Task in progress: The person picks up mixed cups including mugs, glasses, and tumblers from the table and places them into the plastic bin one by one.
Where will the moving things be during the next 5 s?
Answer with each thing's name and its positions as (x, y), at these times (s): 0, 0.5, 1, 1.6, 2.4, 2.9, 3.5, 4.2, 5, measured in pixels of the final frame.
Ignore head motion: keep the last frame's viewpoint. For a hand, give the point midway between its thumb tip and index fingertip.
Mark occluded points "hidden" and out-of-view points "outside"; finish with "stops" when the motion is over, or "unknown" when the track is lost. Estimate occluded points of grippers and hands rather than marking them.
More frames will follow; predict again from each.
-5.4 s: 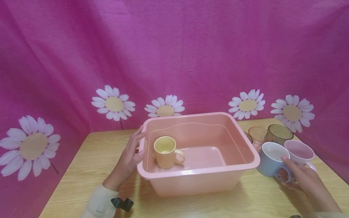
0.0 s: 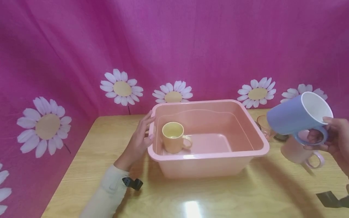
blue mug: hidden hidden (270, 98) (248, 96) (225, 98) (215, 101) (209, 103) (204, 108) (198, 109)

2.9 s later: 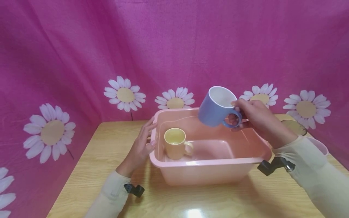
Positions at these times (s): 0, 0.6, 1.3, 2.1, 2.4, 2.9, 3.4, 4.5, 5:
blue mug: (216, 107) (211, 109) (206, 113) (200, 114) (198, 117) (196, 121) (196, 124) (197, 131) (197, 134)
right hand: (231, 108) (227, 109) (219, 111) (212, 113) (212, 114) (209, 118) (209, 121) (205, 124) (205, 130)

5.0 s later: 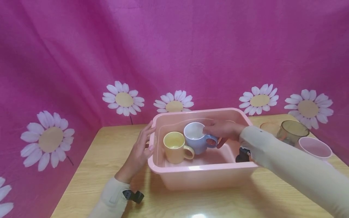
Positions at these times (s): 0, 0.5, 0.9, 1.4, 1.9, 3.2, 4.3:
right hand: (205, 132) (207, 138) (206, 139) (205, 141) (206, 143) (207, 128) (234, 112)

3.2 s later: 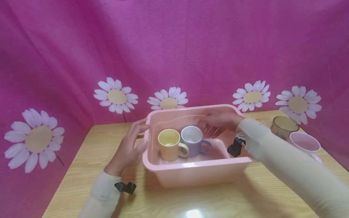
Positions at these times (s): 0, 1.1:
right hand: (202, 125) (228, 108)

